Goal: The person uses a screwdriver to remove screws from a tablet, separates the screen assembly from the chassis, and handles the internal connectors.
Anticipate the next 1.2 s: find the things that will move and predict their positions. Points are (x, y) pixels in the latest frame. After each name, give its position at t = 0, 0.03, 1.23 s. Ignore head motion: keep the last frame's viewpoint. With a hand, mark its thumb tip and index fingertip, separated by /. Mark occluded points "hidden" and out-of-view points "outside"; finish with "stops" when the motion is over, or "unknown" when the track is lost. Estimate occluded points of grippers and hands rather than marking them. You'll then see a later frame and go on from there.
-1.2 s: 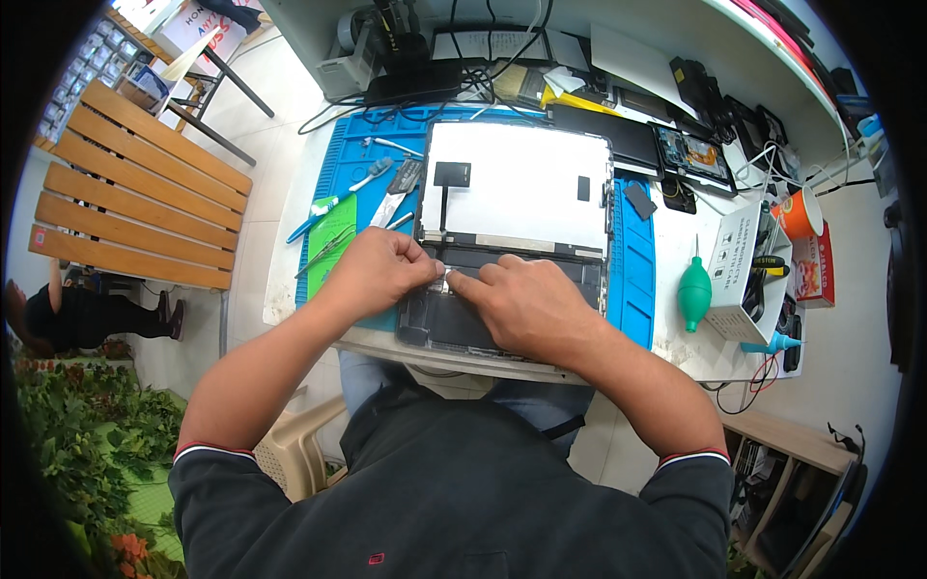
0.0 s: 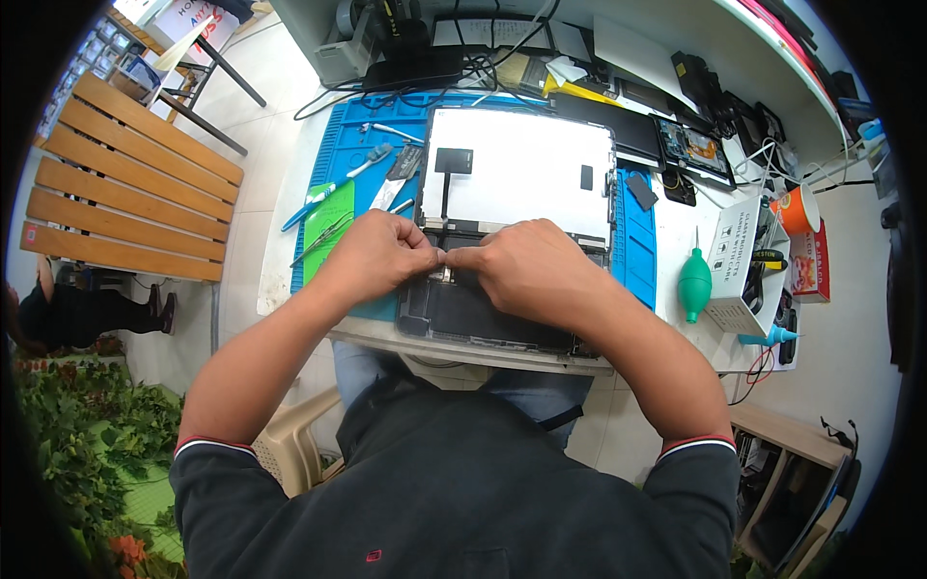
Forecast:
right hand: (491, 273)/(456, 259) (494, 273)/(458, 261) (491, 294)/(456, 261)

